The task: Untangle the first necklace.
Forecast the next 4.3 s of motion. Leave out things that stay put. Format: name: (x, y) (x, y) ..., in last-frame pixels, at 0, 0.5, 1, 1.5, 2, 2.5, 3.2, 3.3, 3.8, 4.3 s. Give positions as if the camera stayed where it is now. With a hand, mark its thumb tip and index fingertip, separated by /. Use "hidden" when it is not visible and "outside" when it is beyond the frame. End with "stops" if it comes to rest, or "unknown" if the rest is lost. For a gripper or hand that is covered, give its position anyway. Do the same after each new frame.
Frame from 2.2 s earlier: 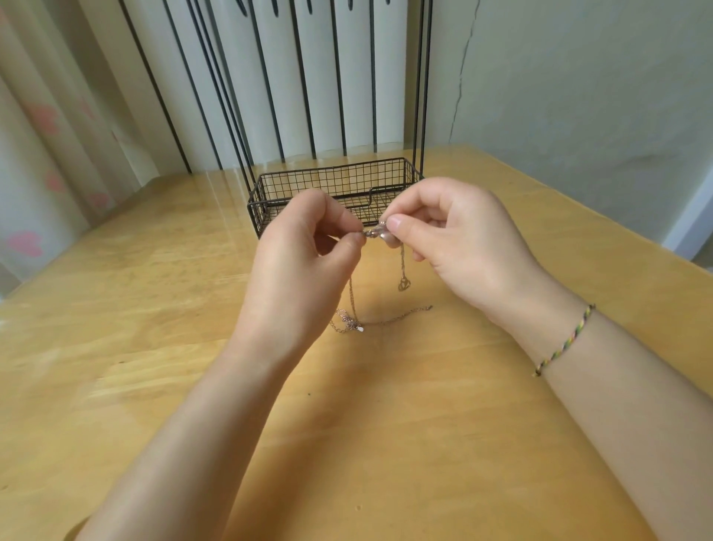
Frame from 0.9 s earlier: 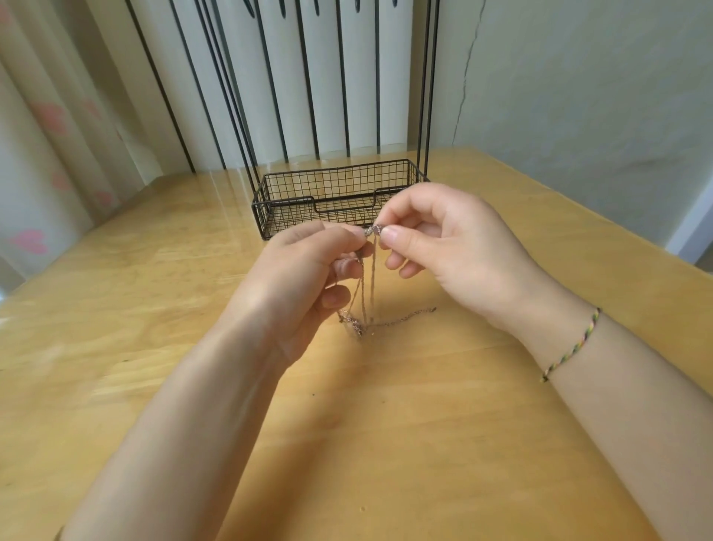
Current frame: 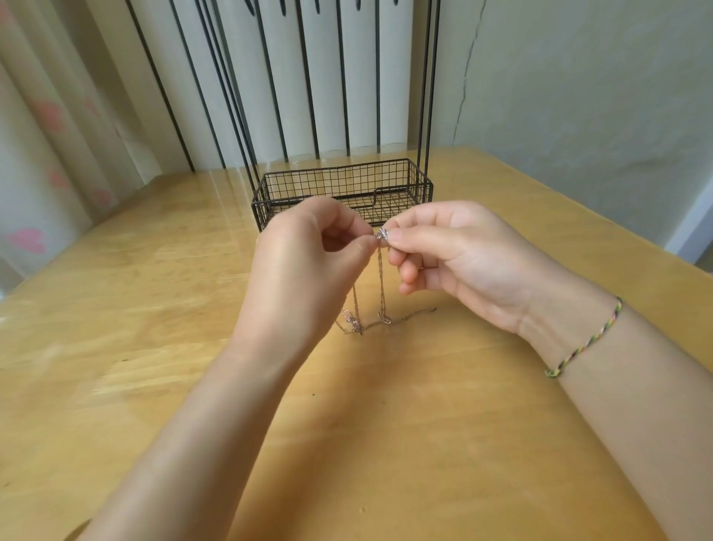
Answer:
thin chain necklace with ring pendant: (381, 239) (374, 243) (375, 244) (372, 248) (363, 252) (371, 249) (370, 266) (380, 265) (377, 261) (386, 248)
silver twisted chain necklace with pendant: (362, 325) (365, 325) (367, 326) (363, 324) (355, 321) (356, 321) (355, 324) (355, 326) (353, 325) (386, 303)
rose gold chain necklace: (345, 320) (343, 315) (346, 319) (346, 325) (338, 309) (331, 317) (339, 319) (337, 324) (326, 317) (344, 304)
left hand: (375, 236)/(374, 240) (360, 237)/(363, 241) (354, 238)/(351, 230) (348, 230)/(355, 241) (320, 236)/(324, 230) (327, 251)/(349, 236) (341, 250)/(361, 255) (350, 253)/(377, 260) (298, 210)/(345, 232) (365, 260)/(392, 247)
right hand: (380, 238)/(377, 245) (378, 245)/(377, 243) (379, 246)/(378, 244) (376, 250)/(373, 249) (382, 262)/(379, 260) (390, 249)/(388, 248) (393, 259)/(379, 259) (396, 258)/(386, 261) (399, 254)/(392, 259) (442, 222)/(435, 204)

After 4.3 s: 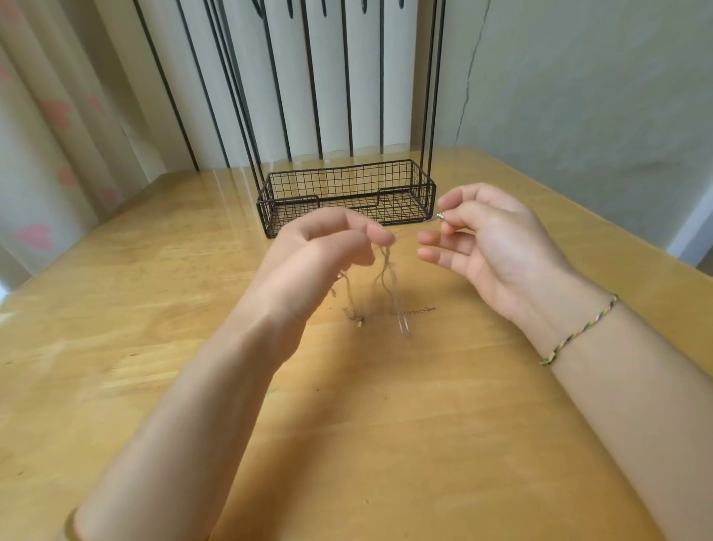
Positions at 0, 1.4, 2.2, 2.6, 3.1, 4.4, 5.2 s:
thin chain necklace with ring pendant: (390, 248) (413, 218) (355, 271) (372, 292) (449, 259) (465, 299) (459, 270)
silver twisted chain necklace with pendant: (390, 301) (346, 312) (354, 308) (354, 309) (401, 234) (361, 229) (420, 334)
rose gold chain necklace: (349, 301) (330, 312) (333, 297) (343, 290) (342, 283) (299, 270) (299, 270)
left hand: (370, 259)/(396, 246) (346, 237)/(363, 248) (317, 208)/(336, 236) (337, 196)/(356, 232) (321, 209)/(341, 238) (238, 193)/(247, 207) (399, 272)/(387, 310)
right hand: (445, 222)/(438, 205) (457, 197)/(455, 210) (358, 274)/(368, 273) (355, 275)/(358, 278) (436, 221)/(448, 230) (433, 235)/(432, 250) (441, 199)/(427, 218)

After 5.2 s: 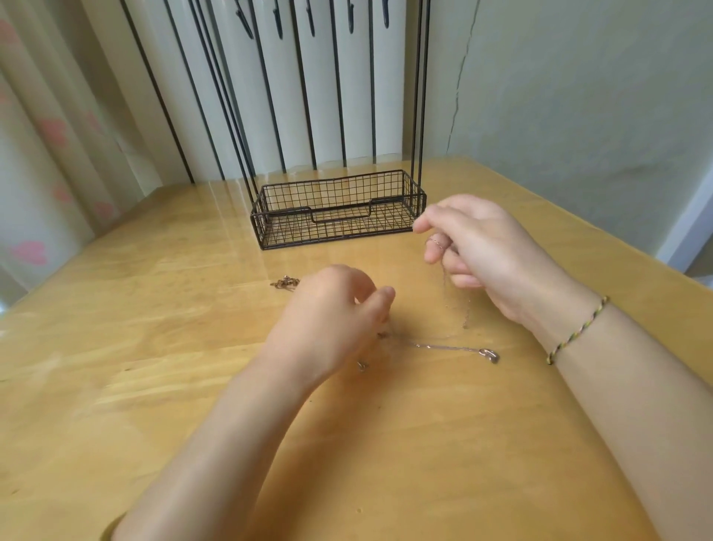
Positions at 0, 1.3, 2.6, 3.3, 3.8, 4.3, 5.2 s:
thin chain necklace with ring pendant: (448, 279) (426, 244) (371, 247) (379, 272) (371, 265) (379, 264) (377, 275)
left hand: (389, 282)/(378, 320) (400, 267)/(408, 271) (348, 261)/(356, 249) (377, 271)/(391, 256) (336, 254)/(345, 260) (320, 245)/(332, 248) (280, 213)/(288, 212)
right hand: (429, 211)/(415, 229) (466, 155)/(439, 183) (396, 242)/(390, 213) (386, 245)/(381, 217) (410, 237)/(401, 216) (435, 251)/(433, 226) (455, 286)/(434, 282)

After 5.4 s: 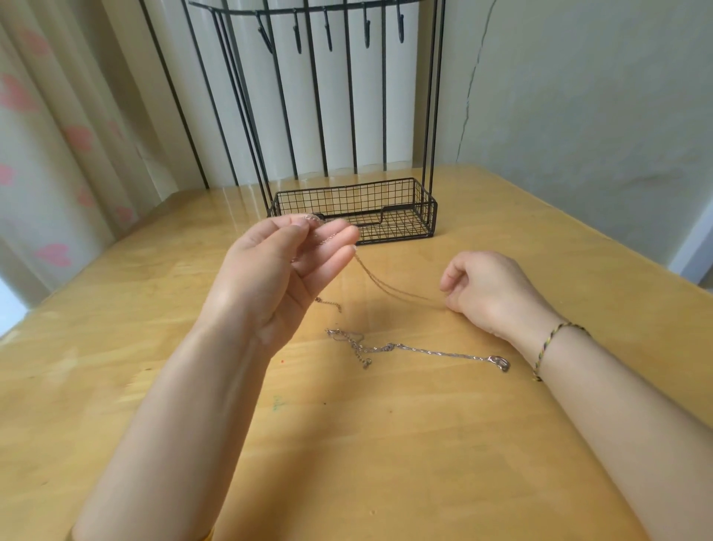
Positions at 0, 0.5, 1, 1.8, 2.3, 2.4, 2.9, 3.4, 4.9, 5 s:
thin chain necklace with ring pendant: (388, 288) (379, 311) (380, 321) (383, 306) (379, 305) (380, 305) (377, 311) (378, 314) (386, 318) (386, 319)
left hand: (310, 219)/(319, 217) (353, 237)/(363, 234) (364, 255)/(386, 255) (393, 232)/(393, 227) (375, 228)/(379, 232) (378, 232)/(382, 236) (393, 239)/(393, 247) (382, 228)/(390, 224) (388, 242)/(390, 227) (389, 240)/(391, 226)
right hand: (462, 293)/(443, 290) (366, 267)/(354, 256) (359, 280)/(360, 284) (386, 235)/(386, 240) (387, 232)/(382, 240) (394, 229)/(387, 240) (389, 231)/(384, 243) (384, 234)/(384, 238) (382, 229)/(380, 234) (382, 229)/(380, 234)

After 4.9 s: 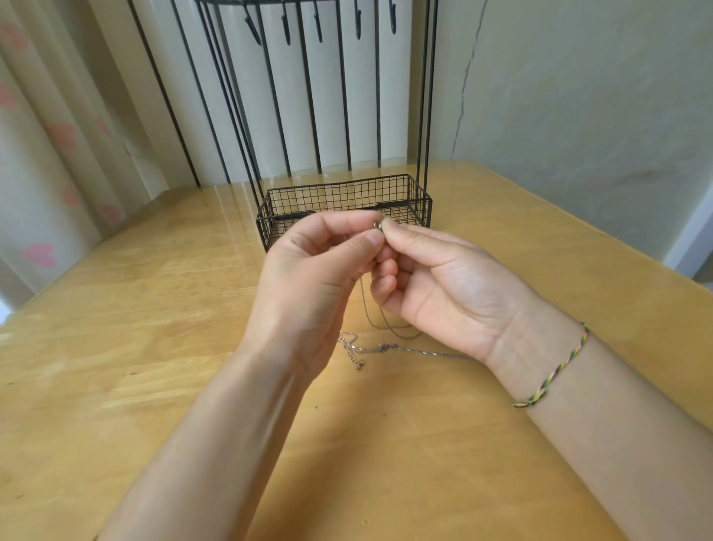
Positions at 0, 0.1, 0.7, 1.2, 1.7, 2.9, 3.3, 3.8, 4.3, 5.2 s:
thin chain necklace with ring pendant: (379, 319) (378, 319) (382, 297) (385, 299) (383, 299) (393, 308) (392, 307) (391, 309) (394, 305) (397, 301)
left hand: (379, 239)/(382, 224) (381, 238)/(383, 222) (379, 231)/(376, 220) (371, 224)/(373, 220) (370, 225)/(374, 221) (366, 242)/(378, 240) (362, 246)/(375, 246) (368, 247)/(371, 252) (357, 237)/(385, 225) (361, 258)/(379, 193)
right hand: (374, 227)/(371, 231) (374, 227)/(371, 231) (376, 223)/(375, 234) (380, 218)/(371, 232) (374, 226)/(370, 235) (379, 245)/(376, 258) (382, 249)/(378, 259) (382, 258)/(374, 269) (383, 246)/(383, 252) (384, 236)/(384, 242)

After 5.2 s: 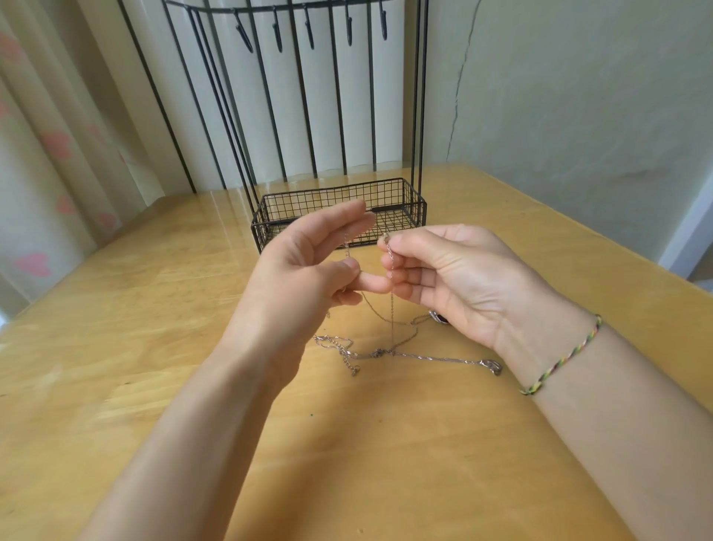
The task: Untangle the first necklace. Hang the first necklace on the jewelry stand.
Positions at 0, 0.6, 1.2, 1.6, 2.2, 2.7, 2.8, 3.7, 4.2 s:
thin chain necklace with ring pendant: (391, 307) (380, 275) (384, 281) (384, 282) (375, 274) (376, 274) (376, 275) (371, 166) (263, 103)
left hand: (355, 264)/(371, 198) (380, 294)/(386, 200) (388, 294)/(397, 201) (386, 293)/(396, 201) (386, 289)/(396, 199) (386, 290)/(396, 199) (386, 289)/(396, 199) (353, 79)/(349, 89) outside/(223, 12)
right hand: (377, 241)/(377, 247) (374, 241)/(374, 245) (372, 243)/(368, 245) (372, 244)/(371, 247) (369, 245)/(366, 247) (370, 250)/(368, 253) (369, 251)/(370, 254) (354, 53)/(361, 52) outside

